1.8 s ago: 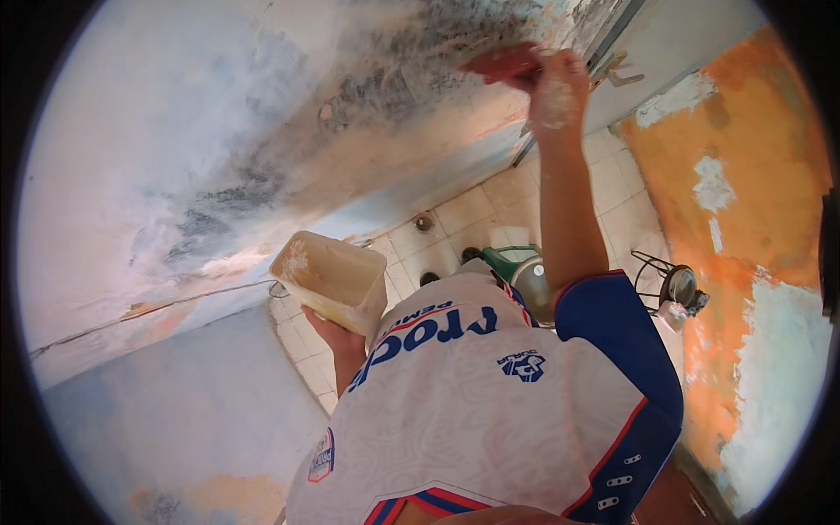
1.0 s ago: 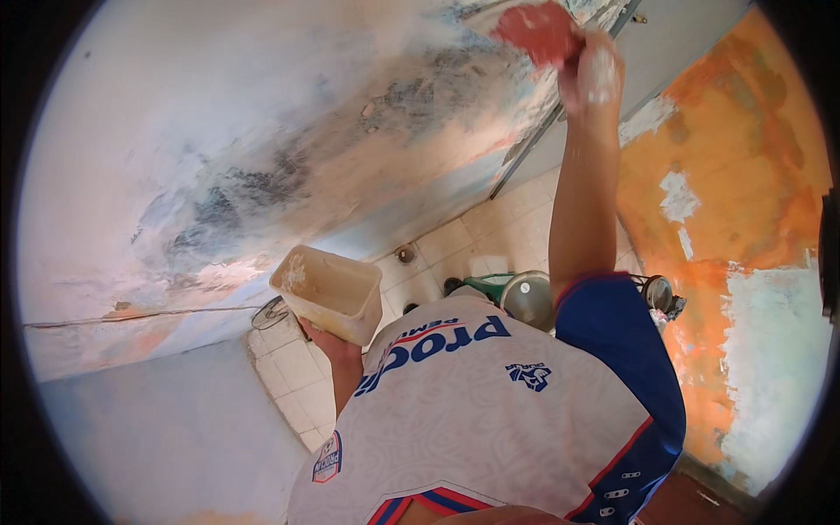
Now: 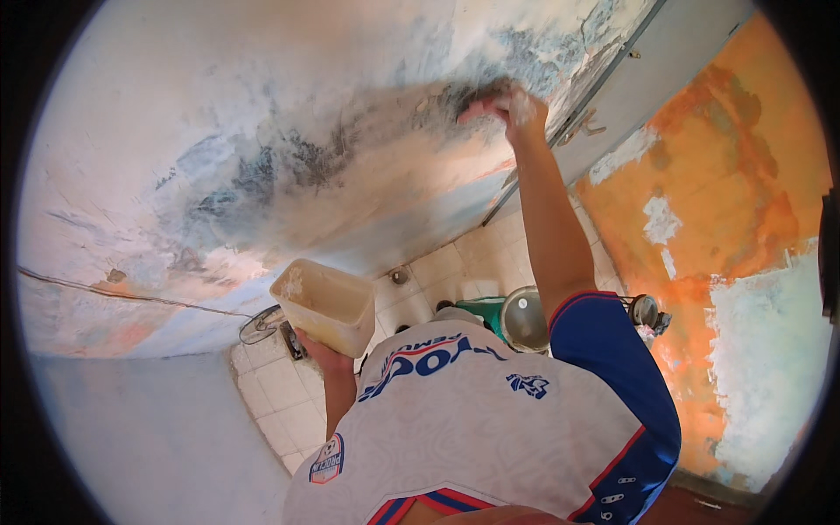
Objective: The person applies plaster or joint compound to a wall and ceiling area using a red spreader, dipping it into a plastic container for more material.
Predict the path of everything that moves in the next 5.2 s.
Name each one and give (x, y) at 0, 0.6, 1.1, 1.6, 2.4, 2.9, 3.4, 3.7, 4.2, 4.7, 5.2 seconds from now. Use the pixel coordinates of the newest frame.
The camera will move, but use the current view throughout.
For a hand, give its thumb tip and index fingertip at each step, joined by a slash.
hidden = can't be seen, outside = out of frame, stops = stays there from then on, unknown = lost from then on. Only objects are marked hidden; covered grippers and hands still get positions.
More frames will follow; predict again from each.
red plastic spreader: (484, 105) (471, 138) (479, 148) (467, 111) (310, 303) (307, 313) (331, 309) (350, 288) (414, 231) (503, 177) (524, 185)
cream plastic plaster container: (324, 304) (326, 309) (320, 322) (330, 292) (306, 289) (313, 298) (325, 297) (340, 282) (367, 260) (410, 203) (359, 242)
left hand: (298, 324)/(312, 299) (299, 330)/(313, 306) (292, 344)/(305, 317) (290, 308)/(308, 280) (257, 312)/(289, 256) (264, 329)/(292, 274) (268, 324)/(296, 271) (291, 309)/(314, 261) (310, 266)/(333, 240) (364, 213)/(385, 197) (351, 247)/(370, 230)
right hand: (513, 85)/(508, 88) (498, 121)/(492, 128) (506, 140)/(489, 141) (522, 106)/(531, 105) (335, 306)/(320, 291) (332, 312)/(322, 299) (352, 311)/(340, 294) (369, 291)/(357, 270) (434, 229)/(426, 209) (522, 184)/(515, 172) (532, 190)/(527, 183)

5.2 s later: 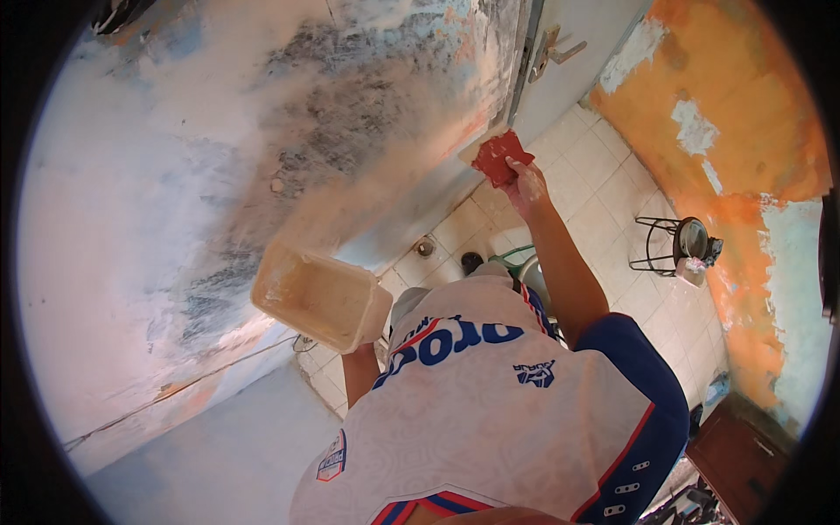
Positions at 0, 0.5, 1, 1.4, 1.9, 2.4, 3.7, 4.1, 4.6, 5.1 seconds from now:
red plastic spreader: (497, 155) (486, 70) (474, 109) (513, 108) (521, 72) (520, 42) (515, 118) (508, 51) (478, 80) (489, 77)
cream plastic plaster container: (320, 297) (313, 317) (321, 307) (325, 299) (322, 298) (317, 305) (324, 292) (323, 290) (326, 297) (328, 296)
left hand: (313, 307)/(329, 278) (315, 325)/(326, 300) (321, 313)/(329, 292) (323, 305)/(330, 284) (333, 300)/(325, 281) (321, 310)/(317, 287) (330, 292)/(326, 273) (340, 294)/(327, 277) (312, 300)/(327, 280) (304, 311)/(324, 280)
right hand: (508, 160)/(502, 149) (499, 56)/(492, 63) (483, 95)/(477, 105) (524, 102)/(512, 101) (541, 68)/(529, 68) (542, 36)/(531, 38) (529, 108)/(521, 113) (533, 41)/(518, 44) (501, 59)/(488, 67) (509, 67)/(503, 71)

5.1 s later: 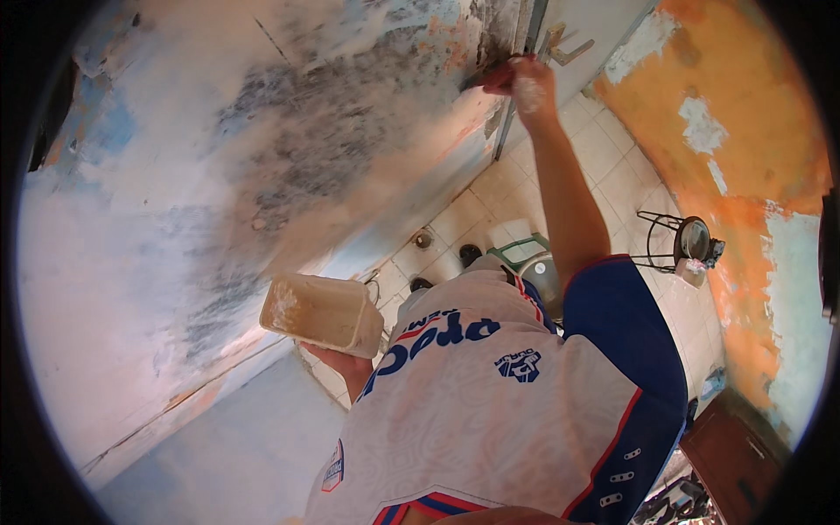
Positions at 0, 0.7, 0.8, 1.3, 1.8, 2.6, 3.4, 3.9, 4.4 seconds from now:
red plastic spreader: (491, 76) (522, 98) (512, 125) (503, 64) (469, 84) (495, 98) (495, 138) (524, 106) (499, 98)
cream plastic plaster container: (322, 314) (328, 315) (327, 316) (324, 323) (316, 347) (326, 375) (332, 375) (334, 356) (335, 358)
left hand: (299, 329)/(317, 296) (305, 337)/(325, 299) (305, 338)/(324, 300) (310, 333)/(323, 303) (302, 369)/(310, 335) (310, 400)/(317, 369) (314, 397)/(324, 366) (314, 377)/(326, 348) (315, 379)/(328, 348)
right hand: (513, 66)/(507, 70) (549, 95)/(535, 85) (530, 118)/(520, 113) (540, 56)/(517, 55) (489, 68)/(481, 76) (524, 94)/(508, 87) (507, 125)/(502, 131) (549, 103)/(535, 97) (525, 91)/(512, 90)

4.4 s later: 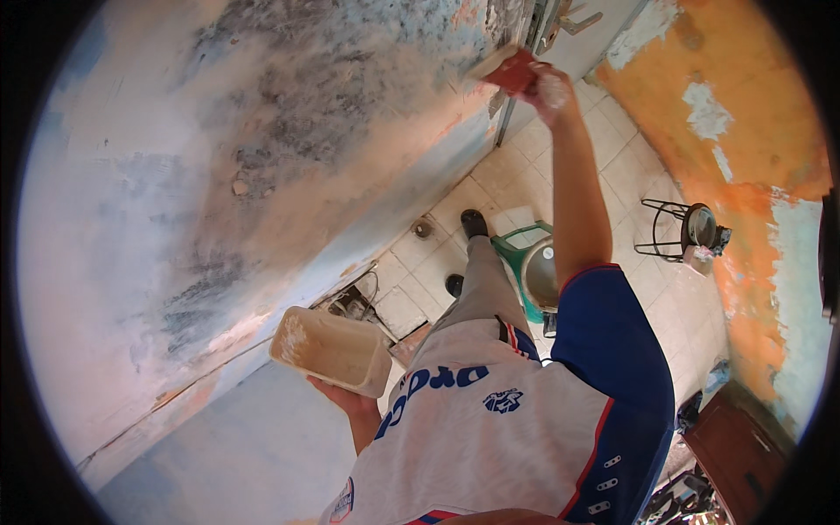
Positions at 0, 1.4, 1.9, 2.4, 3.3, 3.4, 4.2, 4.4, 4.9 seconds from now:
red plastic spreader: (507, 70) (488, 105) (457, 93) (464, 114) (509, 58) (509, 73) (509, 107) (492, 130) (516, 108)
cream plastic plaster container: (331, 352) (338, 367) (339, 364) (338, 366) (336, 355) (335, 355) (335, 350) (336, 350) (338, 340)
left hand: (309, 375)/(322, 340) (320, 392)/(328, 359) (322, 391)/(331, 358) (319, 391)/(328, 359) (317, 380)/(328, 347) (317, 379)/(328, 347) (313, 376)/(324, 343) (314, 373)/(325, 342) (315, 362)/(327, 332)
right hand: (534, 63)/(520, 61) (515, 97)/(500, 92) (485, 85)/(467, 87) (481, 94)/(467, 102) (536, 46)/(524, 53) (535, 63)/(525, 69) (532, 97)/(520, 96) (502, 112)/(495, 115) (538, 94)/(525, 96)

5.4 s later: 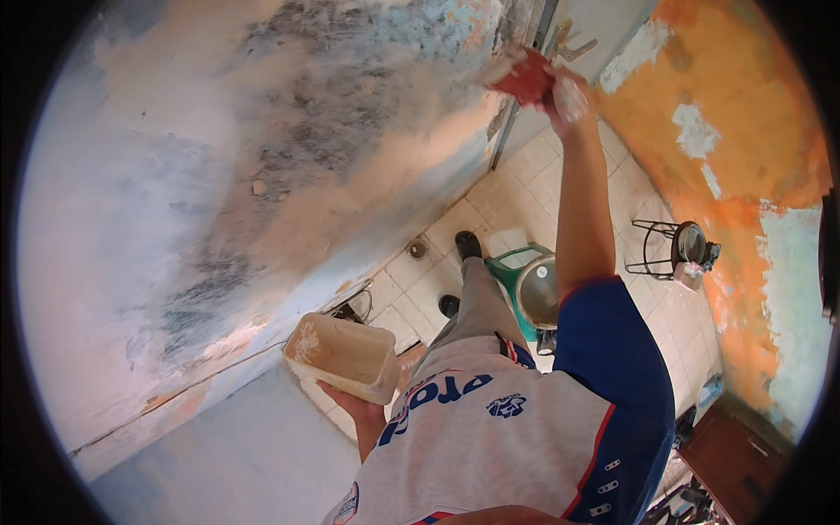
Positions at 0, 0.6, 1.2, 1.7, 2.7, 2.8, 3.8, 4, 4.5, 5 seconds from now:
red plastic spreader: (520, 75) (529, 93) (517, 65) (482, 84) (524, 109) (505, 147) (502, 64) (583, 20) (478, 156) (477, 161)
cream plastic plaster container: (341, 357) (342, 362) (345, 349) (345, 351) (342, 338) (345, 340) (344, 347) (346, 345) (347, 347) (346, 365)
left hand: (318, 381)/(331, 350) (320, 388)/(333, 356) (320, 374)/(335, 341) (322, 378)/(335, 344) (319, 362)/(331, 331) (317, 363)/(331, 332) (318, 370)/(333, 338) (321, 369)/(337, 337) (321, 378)/(337, 347) (325, 391)/(337, 359)
right hand: (541, 70)/(526, 74) (551, 87)/(535, 86) (544, 65)/(528, 70) (499, 67)/(485, 77) (546, 104)/(537, 104) (515, 138)/(508, 138) (522, 37)/(512, 50) (606, 8)/(589, 19) (478, 143)/(469, 153) (491, 148)/(477, 153)

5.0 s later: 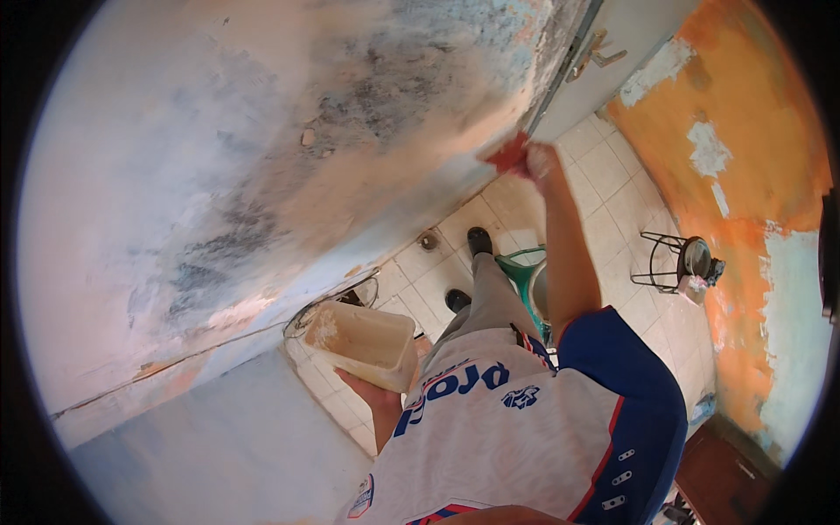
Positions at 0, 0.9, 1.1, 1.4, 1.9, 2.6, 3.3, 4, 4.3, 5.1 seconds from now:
red plastic spreader: (507, 152) (478, 181) (454, 122) (481, 136) (444, 128) (425, 125) (480, 117) (485, 161) (459, 89) (461, 79)
cream plastic plaster container: (360, 344) (363, 353) (361, 363) (358, 353) (359, 365) (365, 368) (355, 363) (372, 338) (369, 356) hidden
left hand: (336, 369)/(350, 337) (336, 377)/(349, 348) (335, 384)/(349, 355) (336, 380)/(348, 348) (337, 392)/(348, 359) (340, 395)/(349, 365) (329, 387)/(343, 355) (338, 365)/(352, 338) (335, 374)/(351, 345) unknown
right hand: (521, 141)/(507, 144) (490, 164)/(481, 166) (471, 100)/(461, 113) (512, 126)/(494, 132) (451, 106)/(439, 118) (453, 91)/(437, 108) (494, 93)/(485, 107) (504, 140)/(490, 159) (504, 57)/(496, 73) (486, 51)/(480, 65)

